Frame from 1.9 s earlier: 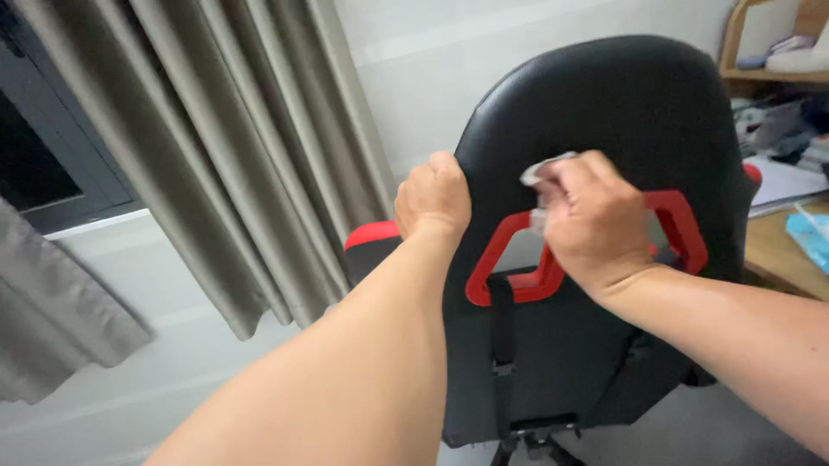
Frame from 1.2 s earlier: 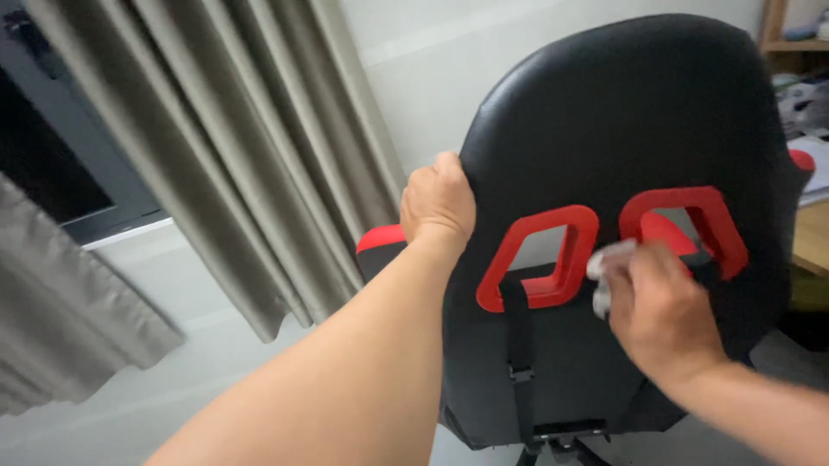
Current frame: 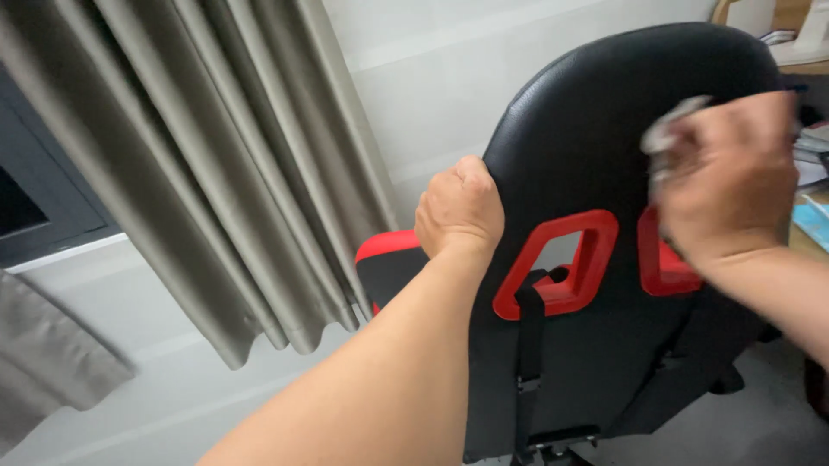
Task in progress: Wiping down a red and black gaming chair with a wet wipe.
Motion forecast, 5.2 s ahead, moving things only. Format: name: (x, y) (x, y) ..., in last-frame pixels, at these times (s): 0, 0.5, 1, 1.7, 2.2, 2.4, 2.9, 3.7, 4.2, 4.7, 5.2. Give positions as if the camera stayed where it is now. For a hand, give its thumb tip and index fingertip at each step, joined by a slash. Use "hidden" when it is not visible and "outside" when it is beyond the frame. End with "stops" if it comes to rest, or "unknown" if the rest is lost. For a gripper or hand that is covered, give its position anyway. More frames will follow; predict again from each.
white wet wipe: (666, 132) (580, 55) (507, 101) (713, 116) (756, 131) (575, 164) (802, 130) (770, 278) (762, 254) (766, 283) (646, 292)
red and black gaming chair: (615, 278) (619, 280) (619, 283) (629, 283) (629, 284) (631, 289) (635, 281) (643, 284) (644, 284) (643, 286) (634, 284)
left hand: (465, 166)/(477, 181) (481, 159)/(495, 179) (466, 167)/(482, 190) (489, 159)/(495, 176) (486, 167)/(496, 183) (486, 167)/(498, 185) (482, 168)/(495, 187) (492, 167)/(503, 185) (492, 167)/(502, 181) (491, 170)/(502, 184) (481, 173)/(494, 193)
right hand: (680, 140)/(685, 134) (605, 66)/(594, 76) (531, 111)/(522, 120) (722, 142)/(724, 137) (722, 147)/(741, 136) (594, 149)/(603, 153) (795, 125)/(811, 114) (796, 262)/(806, 264) (791, 228)/(800, 231) (793, 242)/(797, 243) (662, 265)/(660, 252)

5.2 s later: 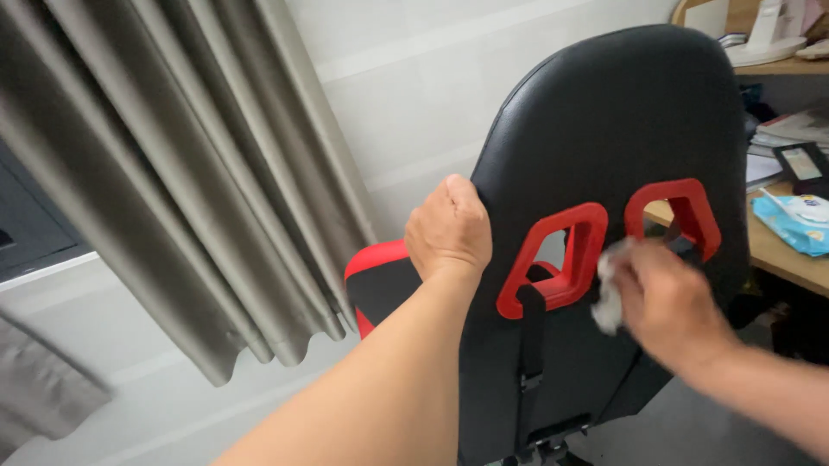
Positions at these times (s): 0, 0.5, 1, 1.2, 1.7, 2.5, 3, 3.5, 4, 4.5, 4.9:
white wet wipe: (610, 287) (608, 312) (533, 315) (526, 329) (466, 211) (517, 191) (499, 264) (571, 125) (487, 231) (446, 266) (449, 277)
red and black gaming chair: (598, 280) (593, 279) (574, 286) (574, 286) (574, 286) (586, 279) (572, 280) (572, 280) (576, 281) (568, 290) (567, 291)
left hand: (450, 180)/(464, 198) (446, 176)/(458, 195) (526, 317)/(492, 292) (520, 332)/(502, 319) (451, 200)/(438, 198) (493, 176)/(495, 169) (478, 251)/(470, 257) (400, 196)/(411, 185) (404, 219)/(407, 237) stops
right hand: (623, 261)/(620, 248) (619, 295)/(621, 282) (537, 307)/(519, 303) (515, 309)/(498, 308) (532, 240)/(505, 236) (630, 213)/(628, 196) (530, 245)/(520, 207) (573, 113)/(573, 127) (510, 213)/(497, 215) (470, 254)/(457, 255) (468, 276)/(456, 280)

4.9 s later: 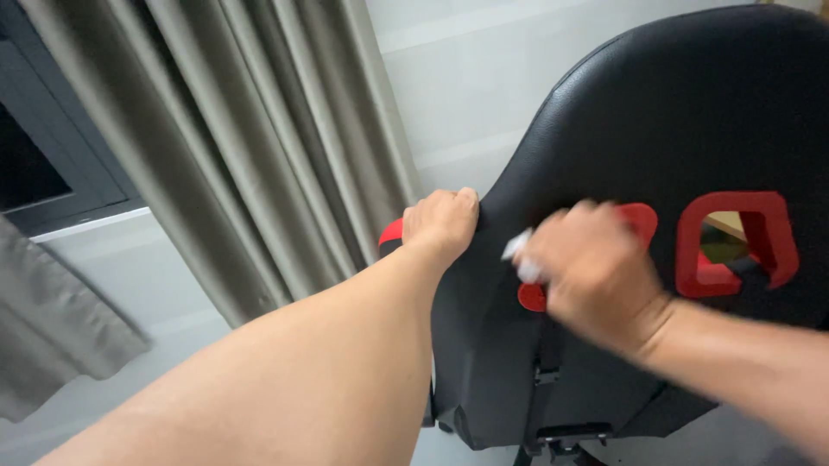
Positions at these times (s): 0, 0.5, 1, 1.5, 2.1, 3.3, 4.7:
white wet wipe: (523, 255) (601, 163) (606, 185) (622, 179) (612, 34) (609, 66) (645, 267)
red and black gaming chair: (645, 285) (645, 275) (650, 272) (654, 271) (647, 279) (624, 275) (619, 294)
left hand: (464, 195)/(462, 214) (466, 194)/(465, 215) (507, 152)/(494, 181) (509, 140)/(508, 173) (495, 151)/(492, 183) (482, 156)/(485, 187) (463, 189)/(471, 205)
right hand: (544, 256)/(531, 259) (620, 156)/(614, 161) (643, 182)/(636, 186) (650, 186)/(627, 191) (615, 51)/(622, 46) (644, 83)/(615, 71) (650, 266)/(647, 257)

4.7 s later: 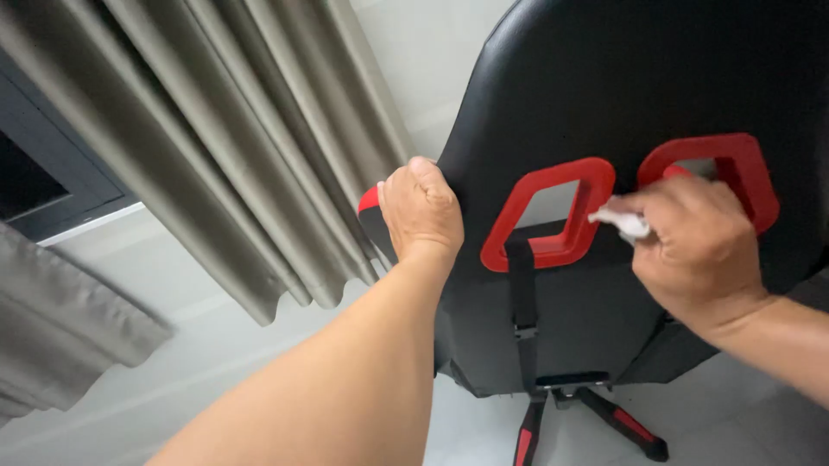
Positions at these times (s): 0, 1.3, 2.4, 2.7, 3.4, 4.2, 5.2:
white wet wipe: (623, 223) (590, 312) (604, 337) (604, 311) (596, 333) (588, 317) (586, 311)
red and black gaming chair: (602, 252) (604, 278) (587, 260) (605, 244) (595, 252) (614, 266) (622, 275)
left hand: (421, 161)/(437, 176) (550, 345)/(548, 350) (553, 377)/(554, 388) (557, 379)/(557, 388) (550, 371)/(551, 378) (562, 354)/(563, 361) (565, 358)/(563, 362)
right hand: (629, 220)/(625, 211) (602, 317)/(600, 311) (616, 334)/(611, 330) (610, 310)/(607, 306) (603, 330)/(603, 327) (598, 316)/(598, 310) (601, 311)/(597, 304)

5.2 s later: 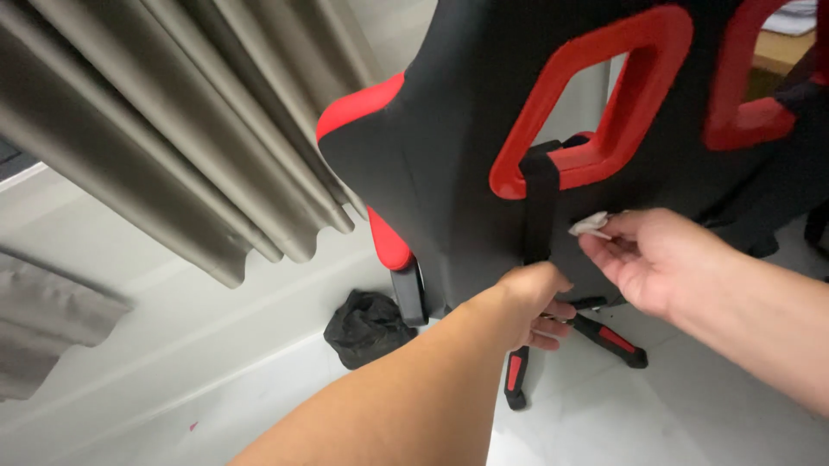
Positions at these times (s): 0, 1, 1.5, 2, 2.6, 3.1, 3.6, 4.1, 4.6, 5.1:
white wet wipe: (591, 225) (618, 221) (741, 120) (827, 93) outside outside (673, 214) (627, 242) (574, 275) (574, 297)
red and black gaming chair: (628, 181) (639, 155) (643, 148) (627, 140) (626, 138) (659, 135) (712, 119) (645, 149) (605, 152) (580, 160)
left hand: (570, 281)/(566, 286) (581, 289)/(576, 296) (658, 262)/(643, 279) (670, 253)/(656, 277) (698, 241)/(676, 254) (673, 250)/(655, 265) (667, 261)/(649, 276) (528, 304)/(497, 319) (458, 227)/(394, 219) (442, 243)/(430, 220)
right hand: (608, 223)/(603, 216) (634, 219)/(631, 212) (756, 118)/(759, 109) outside outside outside (703, 176)/(697, 181) (650, 232)/(645, 233) (584, 261)/(585, 252) (584, 281)/(584, 281)

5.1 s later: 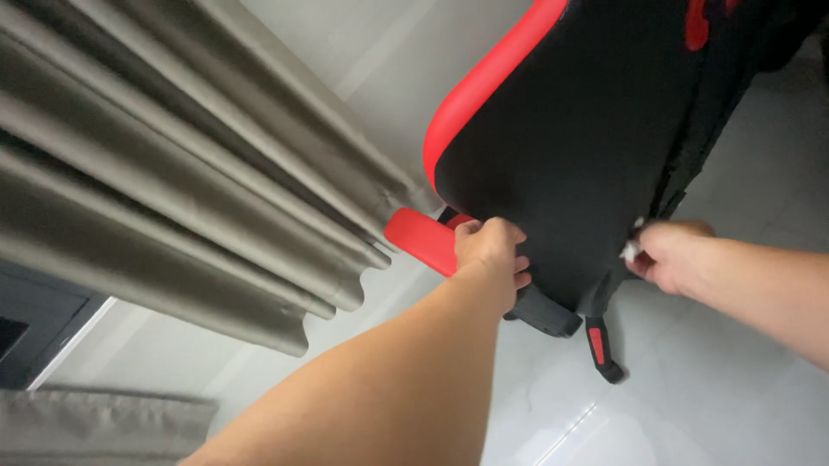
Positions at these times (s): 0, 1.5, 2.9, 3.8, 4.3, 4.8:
white wet wipe: (631, 246) (677, 208) (656, 239) (630, 234) (634, 222) (622, 222)
red and black gaming chair: (628, 123) (614, 118) (614, 118) (627, 122) (624, 126) (607, 138)
left hand: (516, 240)/(488, 225) (636, 234)/(651, 258) (626, 216)/(627, 223) (545, 239)/(519, 228) (541, 242)/(521, 235) (549, 259)/(538, 248)
right hand: (635, 228)/(634, 228) (684, 185)/(672, 185) (671, 222)/(651, 243) (655, 181)/(636, 189) (637, 209)/(619, 210) (628, 207)/(608, 212)

